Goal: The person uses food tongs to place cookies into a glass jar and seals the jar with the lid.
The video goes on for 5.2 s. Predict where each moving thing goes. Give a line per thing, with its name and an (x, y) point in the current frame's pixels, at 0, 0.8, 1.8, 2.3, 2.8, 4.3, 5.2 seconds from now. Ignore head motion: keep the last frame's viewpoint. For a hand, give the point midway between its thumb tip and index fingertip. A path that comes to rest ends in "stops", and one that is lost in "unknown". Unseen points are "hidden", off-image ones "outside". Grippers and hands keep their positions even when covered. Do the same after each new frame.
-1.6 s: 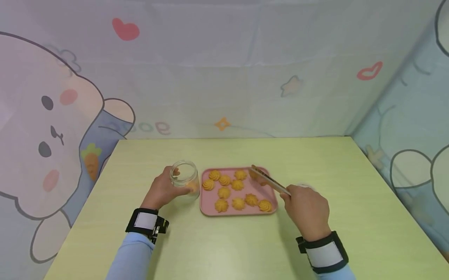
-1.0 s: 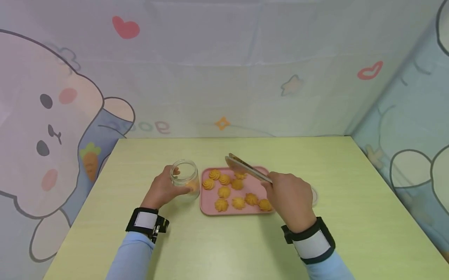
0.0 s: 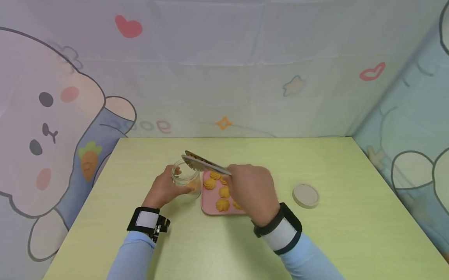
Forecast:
metal food tongs: (205, 164) (198, 165) (223, 161) (237, 163) (250, 177) (250, 186) (253, 185)
right hand: (234, 177) (227, 178) (248, 177) (256, 176) (269, 191) (269, 201) (271, 200)

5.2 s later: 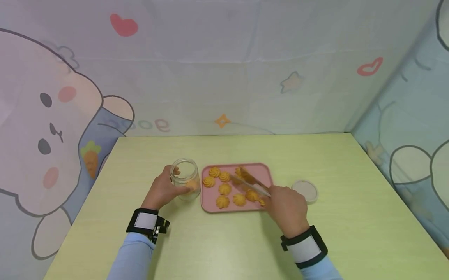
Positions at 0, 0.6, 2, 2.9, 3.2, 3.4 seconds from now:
metal food tongs: (251, 183) (250, 182) (253, 182) (253, 173) (248, 169) (241, 163)
yellow swirl cookie: (239, 181) (239, 181) (240, 179) (239, 168) (234, 161) (227, 156)
right hand: (270, 197) (268, 197) (270, 196) (270, 188) (267, 183) (260, 177)

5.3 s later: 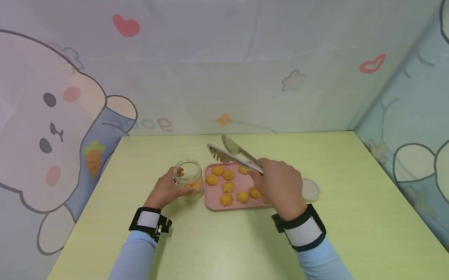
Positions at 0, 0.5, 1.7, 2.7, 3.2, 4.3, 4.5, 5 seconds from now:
metal food tongs: (236, 156) (253, 160) (257, 173) (258, 175) (258, 179) stops
right hand: (257, 170) (272, 173) (272, 187) (272, 190) stops

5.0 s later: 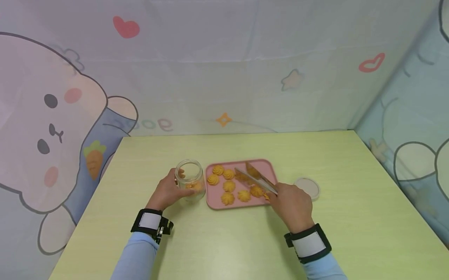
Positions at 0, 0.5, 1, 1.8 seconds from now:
metal food tongs: (257, 179) (254, 180) (258, 176) (249, 165)
yellow swirl cookie: (246, 173) (244, 174) (246, 167) (233, 155)
right hand: (274, 192) (271, 193) (274, 190) (267, 179)

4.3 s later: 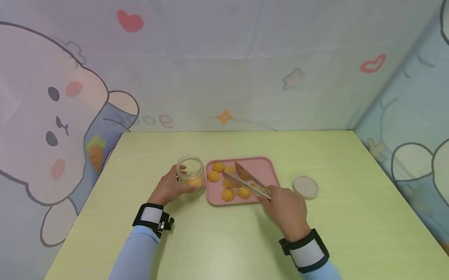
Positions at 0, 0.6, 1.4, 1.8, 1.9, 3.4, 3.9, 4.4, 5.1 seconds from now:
yellow swirl cookie: (229, 183) (231, 180) (236, 175) (238, 174) (238, 174) (237, 177) (237, 177) (236, 177) (238, 173)

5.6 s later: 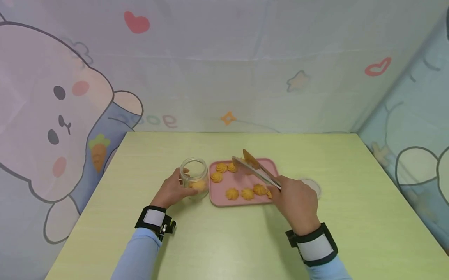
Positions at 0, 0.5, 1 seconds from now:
metal food tongs: (257, 170) (240, 159) (216, 163)
yellow swirl cookie: (243, 161) (222, 149) (198, 157)
right hand: (274, 182) (261, 177) (242, 182)

